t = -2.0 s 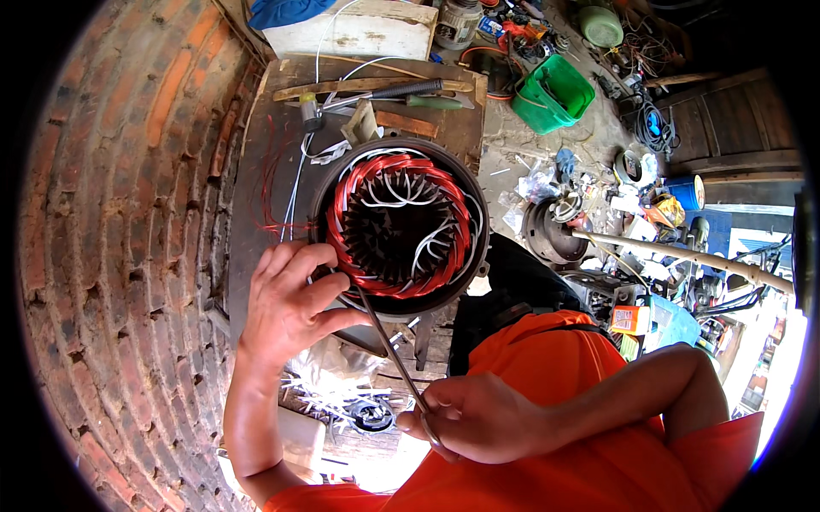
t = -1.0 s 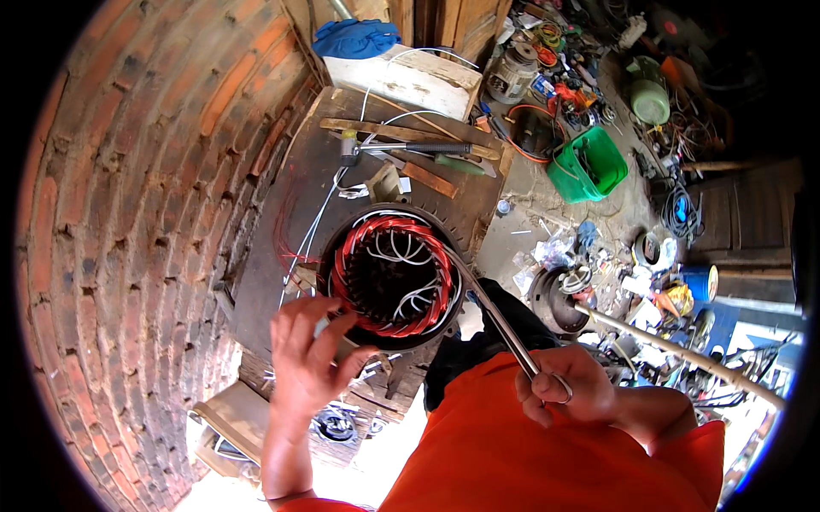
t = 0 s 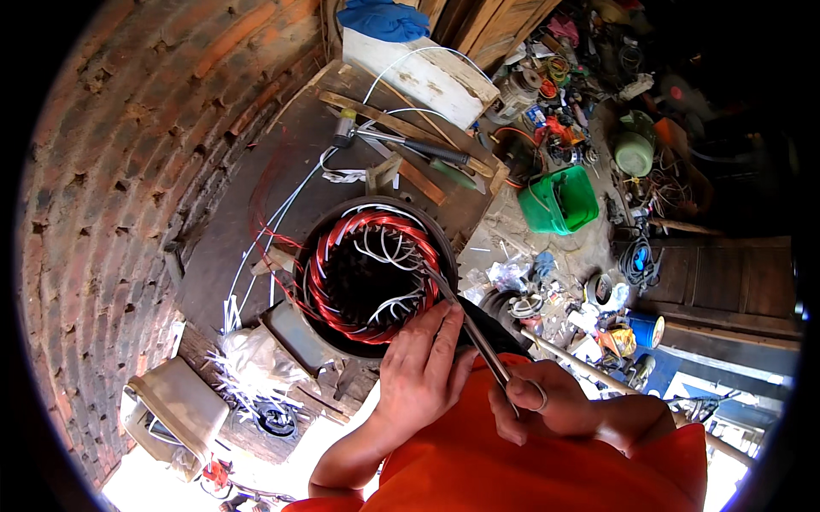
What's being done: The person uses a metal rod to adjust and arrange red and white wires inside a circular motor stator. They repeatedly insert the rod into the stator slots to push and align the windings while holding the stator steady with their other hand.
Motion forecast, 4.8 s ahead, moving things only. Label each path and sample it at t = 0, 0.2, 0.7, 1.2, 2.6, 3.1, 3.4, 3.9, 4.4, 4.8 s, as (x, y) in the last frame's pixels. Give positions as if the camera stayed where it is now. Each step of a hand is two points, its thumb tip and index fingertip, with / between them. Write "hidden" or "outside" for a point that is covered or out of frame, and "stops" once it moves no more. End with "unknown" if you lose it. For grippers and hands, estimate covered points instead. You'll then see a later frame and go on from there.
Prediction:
long metal scissors: (477, 335) (468, 345) (453, 347) (441, 345) (497, 153) (366, 102) (355, 116) (435, 98) (432, 103) hidden
motor stator with red windings: (374, 278) (376, 275) (380, 277) (379, 276) (374, 280) (374, 280) (366, 283) (363, 283) (353, 266) (342, 279)
left hand: (466, 351)/(456, 308) (461, 355)/(450, 308) (460, 364)/(445, 311) (457, 361)/(435, 302) (405, 379)/(395, 374) (424, 373)/(383, 378) (387, 318)/(331, 338) (362, 301)/(318, 297) (341, 296)/(310, 285) (388, 255)/(353, 254)
right hand: (506, 381)/(495, 411) (488, 390)/(474, 414) (467, 395)/(446, 420) (451, 384)/(431, 412) (502, 189)/(483, 201) (368, 124)/(359, 140) (360, 136)/(354, 149) (434, 118)/(416, 131) (439, 126)/(424, 133) (412, 138)/(401, 149)

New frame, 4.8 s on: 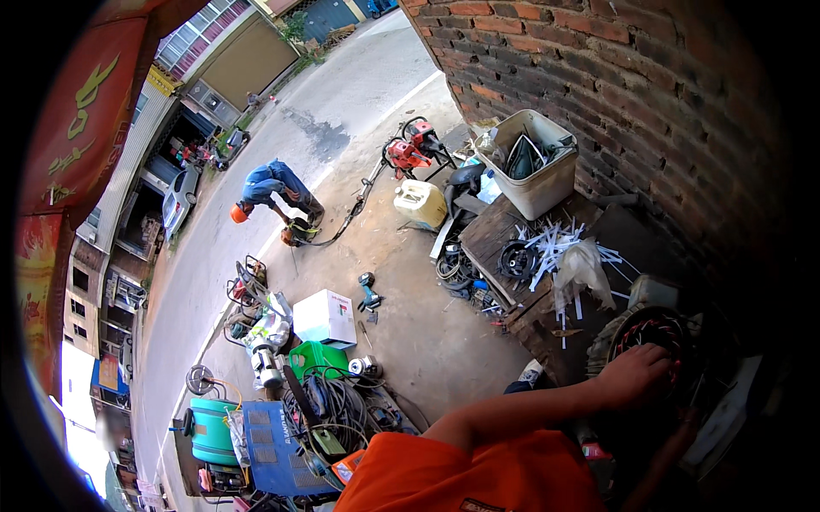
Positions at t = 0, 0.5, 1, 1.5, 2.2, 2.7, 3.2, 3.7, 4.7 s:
left hand: (662, 388)/(670, 366) (657, 390)/(655, 370) (657, 387)/(654, 371) (651, 394)/(646, 378) (649, 391)/(649, 374) (645, 397)/(647, 374) stops
right hand: (692, 414)/(685, 407) (694, 399)/(681, 400) (692, 396)/(684, 394) (692, 395)/(682, 394) (692, 394)/(680, 399) (694, 393)/(684, 395) (696, 387)/(687, 389) stops

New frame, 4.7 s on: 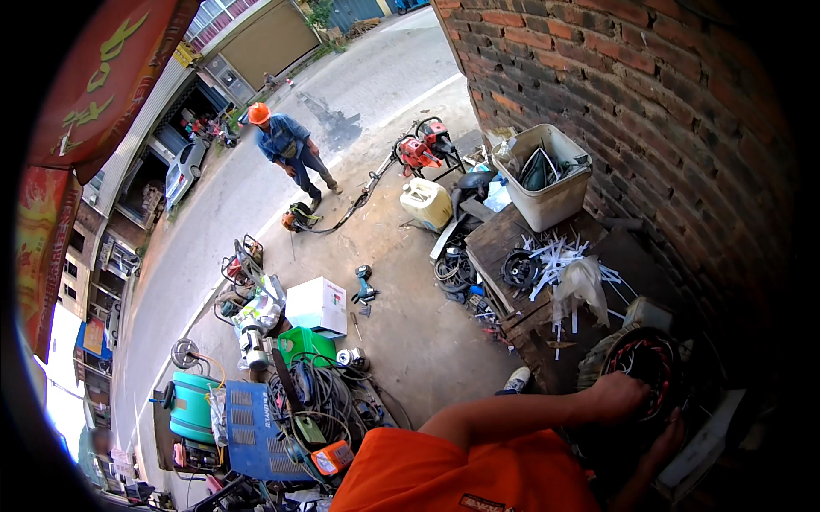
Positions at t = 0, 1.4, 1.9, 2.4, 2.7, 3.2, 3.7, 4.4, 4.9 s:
long metal scissors: hidden (627, 458) (629, 450) (634, 443) (637, 438) (638, 437) (646, 445) (647, 440) (648, 436)
left hand: (632, 415)/(635, 396) (620, 427)/(643, 414) (621, 428)/(645, 418) (620, 429)/(646, 417) (620, 428)/(647, 414) (621, 427)/(648, 410) stops
right hand: (679, 410)/(670, 409) (603, 488)/(586, 489) (624, 478)/(593, 477) (630, 473)/(601, 473) (633, 467)/(605, 470) (634, 458)/(607, 465) (639, 471)/(614, 480) (651, 465)/(623, 473) (650, 460)/(623, 470)

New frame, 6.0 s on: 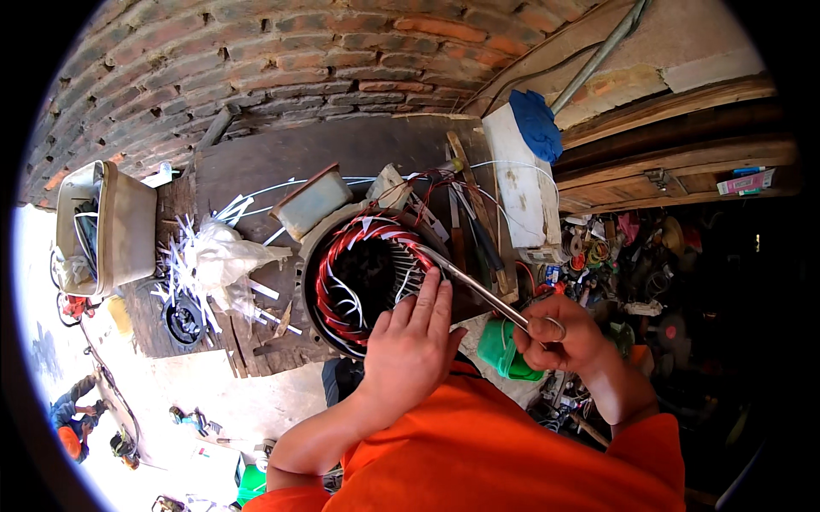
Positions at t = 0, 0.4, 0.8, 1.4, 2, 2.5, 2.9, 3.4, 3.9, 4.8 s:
long metal scissors: (487, 296) (478, 287) (470, 286) (459, 285) (474, 267) (468, 262) (465, 261) (458, 259) (460, 242) (452, 240)
right hand: (533, 321)/(524, 351) (521, 301)/(515, 336) (502, 307)/(507, 338) (490, 310)/(501, 335) (518, 282)/(524, 313) (514, 269)/(520, 303) (498, 272)/(515, 301) (487, 274)/(506, 295) (504, 259)/(524, 276) (487, 252)/(515, 266)

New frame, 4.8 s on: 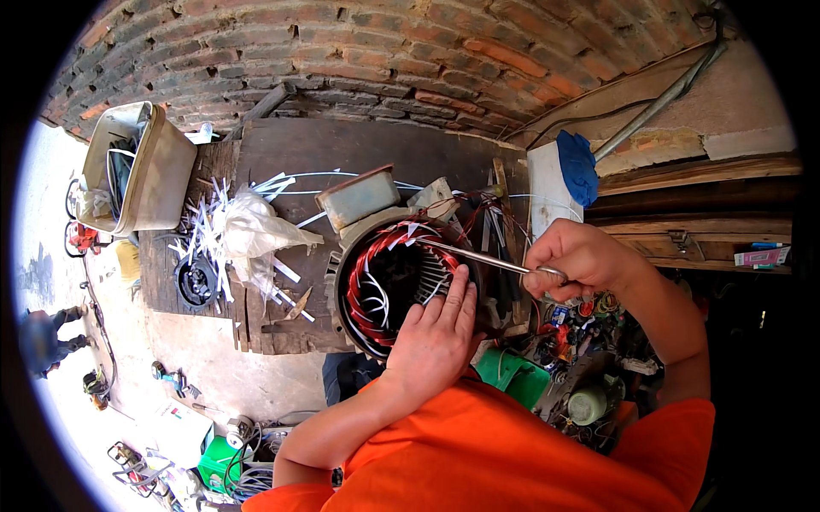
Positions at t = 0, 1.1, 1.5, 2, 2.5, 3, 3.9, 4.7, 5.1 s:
long metal scissors: (492, 261) (483, 261) (490, 292) (517, 285) (513, 290) (497, 268) (485, 280) (483, 281) (487, 272)
left hand: (475, 338)/(469, 288) (477, 336)/(469, 287) (478, 334)/(469, 286) (414, 259)/(412, 253) (392, 238)/(403, 246) (422, 249)/(423, 251) (445, 282)/(417, 247) (449, 284)/(427, 246) (450, 284)/(426, 246)
right hand: (524, 278)/(543, 297) (512, 279)/(534, 295) (530, 323)/(551, 321) (561, 326)/(555, 331) (555, 326)/(550, 334) (526, 303)/(562, 298) (510, 323)/(542, 322) (512, 332)/(542, 310) (519, 320)/(544, 301)

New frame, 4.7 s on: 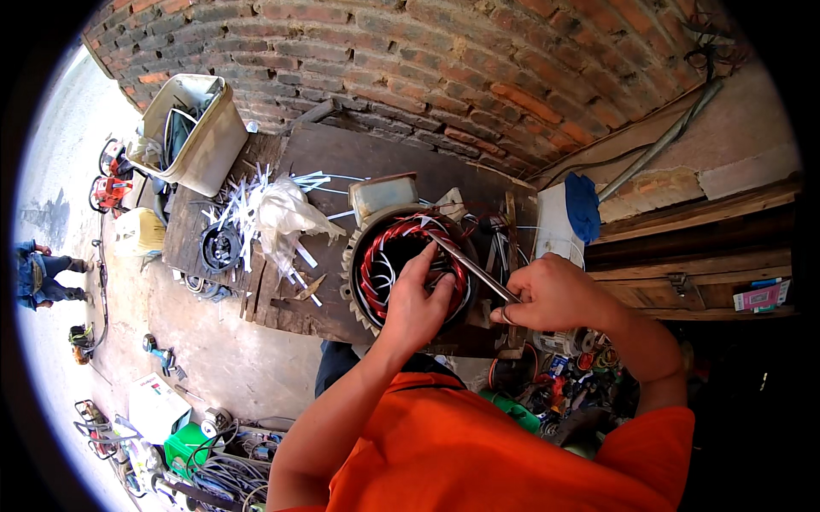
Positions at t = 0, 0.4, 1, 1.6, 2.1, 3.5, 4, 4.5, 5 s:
long metal scissors: (479, 271) (483, 264) (476, 259) (467, 265) (470, 269) (446, 276) (450, 285) (436, 281) (448, 298)
left hand: (450, 277)/(435, 244) (450, 278)/(434, 244) (450, 276)/(433, 245) (449, 277)/(436, 246) (451, 278)/(444, 257) (445, 278)/(444, 260) (444, 278)/(438, 257) (433, 277)/(433, 263) (427, 282)/(431, 269)
right hand: (500, 318)/(530, 306) (507, 308)/(532, 298) (501, 297)/(527, 289) (487, 305)/(513, 296) (495, 312)/(525, 305) (453, 321)/(493, 333) (448, 315)/(470, 340) (439, 297)/(423, 326) (451, 334)/(456, 354)

